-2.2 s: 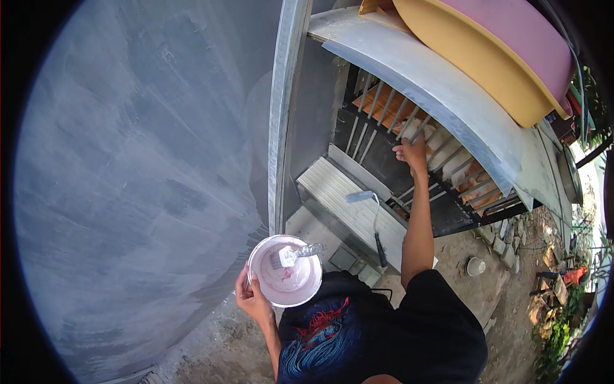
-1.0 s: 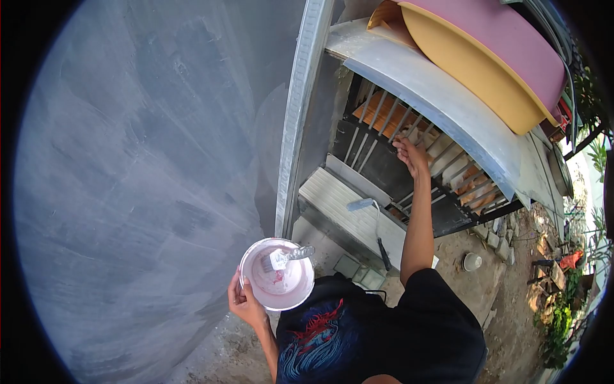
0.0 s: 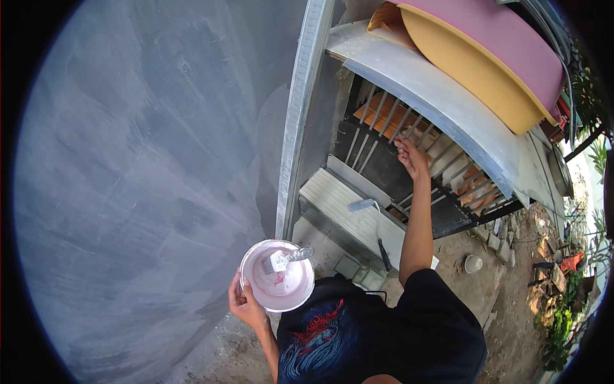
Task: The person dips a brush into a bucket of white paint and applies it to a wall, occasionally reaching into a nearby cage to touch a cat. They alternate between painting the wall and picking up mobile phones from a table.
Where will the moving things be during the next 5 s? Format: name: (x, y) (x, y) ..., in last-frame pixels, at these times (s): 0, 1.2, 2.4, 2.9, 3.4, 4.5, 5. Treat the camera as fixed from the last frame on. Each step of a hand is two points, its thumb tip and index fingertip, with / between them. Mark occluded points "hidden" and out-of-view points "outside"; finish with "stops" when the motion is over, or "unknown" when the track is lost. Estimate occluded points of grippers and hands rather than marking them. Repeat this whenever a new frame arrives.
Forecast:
small white-pink paint bucket: (276, 275) (277, 276) (274, 279) (272, 276) (279, 264) hidden (246, 283)
paint-stained gray paintbrush: (287, 257) (288, 259) (284, 261) (281, 259) (286, 249) (293, 50) (267, 145)
left hand: (246, 280)/(236, 272) (246, 282)/(237, 274) (243, 285)/(234, 276) (240, 282)/(232, 274) (246, 269)/(239, 260) unknown
right hand: (403, 138)/(401, 134) (403, 158)/(413, 156) (421, 154)/(418, 150) (396, 187)/(396, 177) (299, 256)/(298, 239) (332, 114)/(342, 86) (289, 172)/(284, 153)

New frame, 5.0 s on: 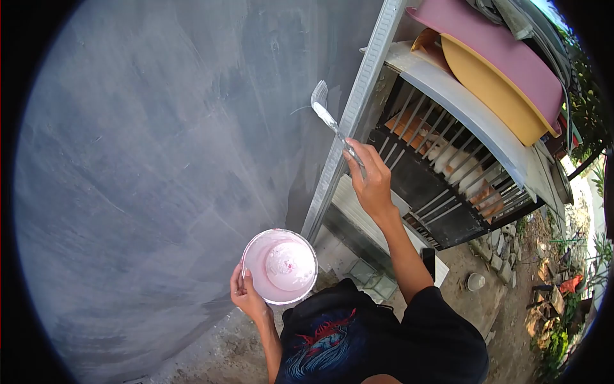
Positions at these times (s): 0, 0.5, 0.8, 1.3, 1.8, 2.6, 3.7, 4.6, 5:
small white-pink paint bucket: (279, 266) (281, 263) (281, 261) (281, 257) (280, 263) (279, 262) hidden (282, 253) (285, 252)
paint-stained gray paintbrush: (337, 131) (352, 99) (374, 40) (324, 173) (370, 49) (378, 39) (342, 150) (379, 62) (338, 113)
right hand: (351, 157)/(352, 138) (367, 121)/(370, 105) (384, 83)/(390, 65) (343, 194)/(338, 177) (382, 91)/(386, 67) (391, 86)/(396, 63) (366, 165)/(358, 146) (392, 102)/(395, 82) (372, 136)/(366, 115)

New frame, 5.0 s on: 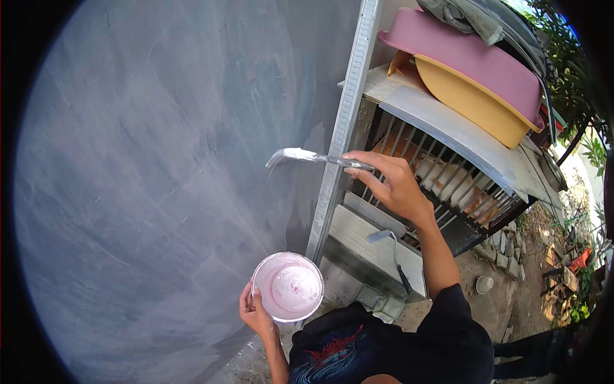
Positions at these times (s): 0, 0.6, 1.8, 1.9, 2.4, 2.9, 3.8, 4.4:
small white-pink paint bucket: (288, 287) (287, 288) (284, 292) (283, 292) (282, 294) (280, 297) (283, 290) (335, 277)
paint-stained gray paintbrush: (321, 158) (303, 180) (336, 117) (354, 67) (331, 114) (325, 134) (314, 267) (354, 283)
right hand: (355, 176)/(348, 157) (341, 197)/(330, 180) (371, 134)/(367, 113) (382, 103)/(381, 81) (370, 131)/(365, 109) (362, 149)/(356, 129) (354, 279)/(343, 261) (381, 293)/(370, 282)

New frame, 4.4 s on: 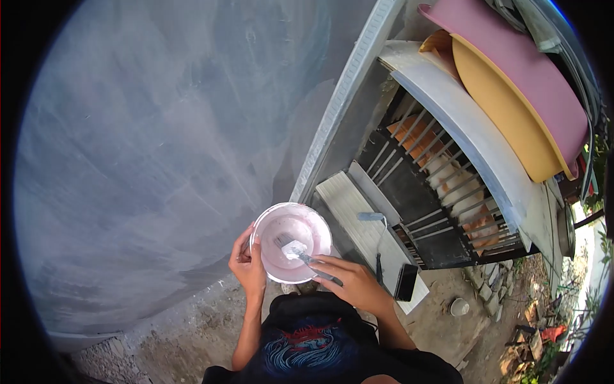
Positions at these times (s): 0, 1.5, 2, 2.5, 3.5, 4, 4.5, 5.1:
small white-pink paint bucket: (291, 243) (299, 258) (302, 261) (306, 264) (304, 266) (303, 265) (301, 264) (307, 269)
paint-stained gray paintbrush: (304, 256) (314, 269) (317, 272) (320, 274) (319, 276) (318, 275) (316, 274) (321, 280)
left hand: (256, 239)/(251, 227) (268, 257)/(260, 248) (270, 260)/(263, 251) (274, 264)/(267, 253) (272, 267)/(264, 257) (271, 266)/(263, 256) (269, 265)/(262, 255) (275, 268)/(267, 258)
right hand: (329, 279)/(321, 262) (427, 174)/(440, 166) (424, 169)/(431, 165) (425, 171)/(433, 165) (427, 163)/(429, 162) (427, 166)/(436, 162) (426, 197)/(438, 192) (449, 198)/(445, 194)

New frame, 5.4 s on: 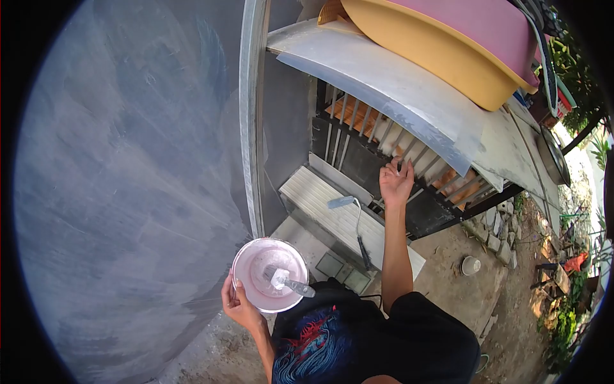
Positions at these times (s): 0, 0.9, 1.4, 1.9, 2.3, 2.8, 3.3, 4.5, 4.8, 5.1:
small white-pink paint bucket: (271, 275) (263, 273) (225, 252) (202, 254) (191, 258) (191, 255) (192, 262) (203, 256) (199, 260) (194, 261)
paint-stained gray paintbrush: (287, 281) (278, 282) (235, 264) (206, 269) (199, 270) (243, 223) outside (222, 56) (184, 17) hidden
left hand: (238, 281)/(230, 274) (231, 277)/(225, 269) (195, 254)/(191, 245) (178, 257)/(173, 247) (172, 263)/(165, 254) (169, 258)/(165, 248) (167, 263)/(164, 254) (176, 251)/(174, 242) (173, 258)/(171, 249) (169, 260)/(167, 252)
right hand: (409, 162)/(406, 158) (399, 177)/(395, 167) (261, 279)/(259, 241) (220, 288)/(213, 271) (214, 283)/(211, 270) (297, 236)/(281, 237) outside (242, 45)/(257, 49) outside unknown

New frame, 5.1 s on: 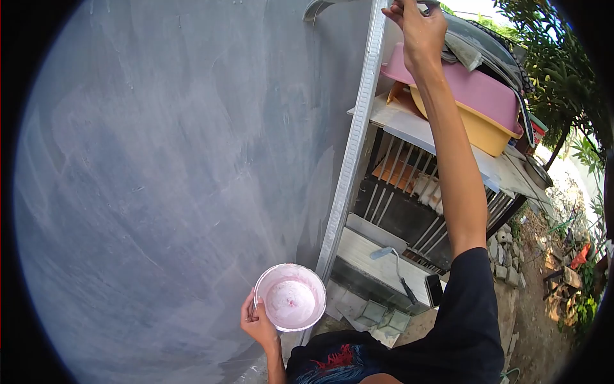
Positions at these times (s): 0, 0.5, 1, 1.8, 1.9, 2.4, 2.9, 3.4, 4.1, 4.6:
small white-pink paint bucket: (290, 298) (292, 295) (296, 295) (307, 291) (310, 292) (357, 301) (391, 322) (411, 326) (401, 333) (349, 371)
paint-stained gray paintbrush: (338, 2) (357, 118) (364, 64) (356, 213) (357, 261) (375, 316) (411, 328) (431, 330) (422, 336) (375, 370)
left hand: (259, 299)/(253, 292) (261, 297)/(254, 289) (264, 296)/(258, 287) (277, 288)/(271, 280) (281, 286)/(276, 279) (331, 294)/(325, 287) (366, 326)/(356, 322) (389, 335)/(379, 330) (379, 341)/(367, 337) outside/(308, 379)
right hand: outside (385, 113)/(384, 119) (391, 54)/(390, 57) (386, 218)/(385, 213) (387, 263)/(386, 258) (413, 308)/(416, 292) (430, 296)/(444, 282) (430, 295)/(444, 278) (429, 348)/(418, 315) (384, 383)/(379, 348)

